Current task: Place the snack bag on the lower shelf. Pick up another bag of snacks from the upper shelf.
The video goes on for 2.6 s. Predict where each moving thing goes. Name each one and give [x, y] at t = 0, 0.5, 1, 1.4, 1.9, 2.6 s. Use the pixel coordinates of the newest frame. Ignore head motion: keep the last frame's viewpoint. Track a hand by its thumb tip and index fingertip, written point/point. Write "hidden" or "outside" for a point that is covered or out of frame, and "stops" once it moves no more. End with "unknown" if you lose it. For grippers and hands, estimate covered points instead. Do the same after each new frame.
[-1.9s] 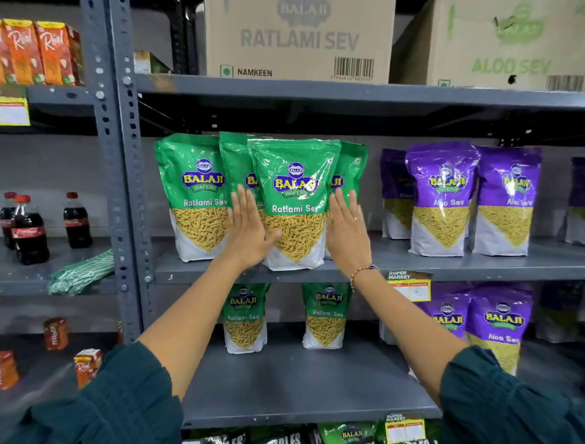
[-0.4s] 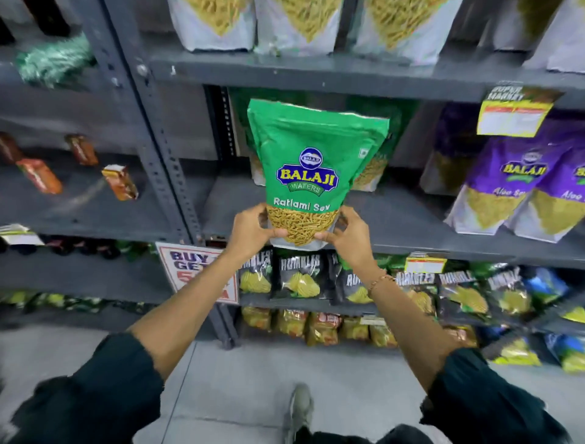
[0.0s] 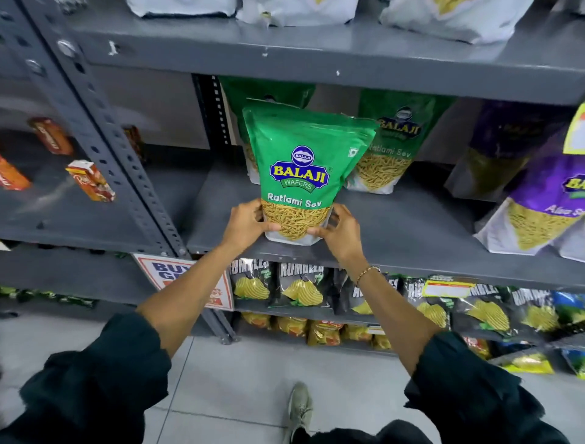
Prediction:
green Balaji Ratlami Sev bag: [301, 174] [285, 163] [286, 173] stops
green Balaji Ratlami Sev bag: [452, 18] [452, 18] [452, 18] [452, 18] outside outside
left hand: [279, 231]/[274, 210] [269, 217]/[266, 194] [266, 181]/[267, 186] outside outside outside
right hand: [307, 231]/[319, 210] [292, 215]/[307, 192] [318, 205]/[318, 202] [459, 20]/[458, 14] outside outside

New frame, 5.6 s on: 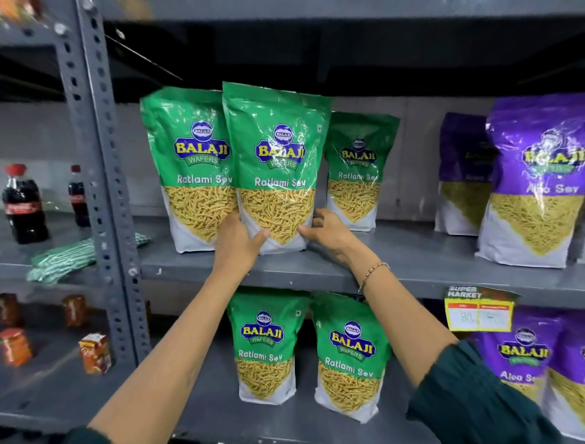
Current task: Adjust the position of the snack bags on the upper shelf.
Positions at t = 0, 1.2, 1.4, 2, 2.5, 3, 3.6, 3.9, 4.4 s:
green Balaji Ratlami Sev bag: [277, 168] [369, 172] [372, 172] [374, 172] stops
green Balaji Ratlami Sev bag: [194, 169] [194, 169] [194, 169] [194, 169] [203, 168] [241, 168] [240, 168] [240, 169] [224, 171]
left hand: [268, 227]/[246, 227] [353, 229]/[329, 217] [354, 229]/[329, 216] [343, 221]/[320, 207] [204, 229]/[164, 218] [230, 232]/[216, 224] [230, 232]/[216, 220] [231, 234]/[216, 219] [218, 258]/[219, 256]
right hand: [299, 231]/[308, 221] [383, 234]/[387, 222] [385, 234]/[389, 222] [389, 219]/[408, 208] [228, 232]/[246, 218] [255, 233]/[267, 227] [258, 233]/[266, 221] [258, 233]/[265, 222] [271, 258]/[263, 254]

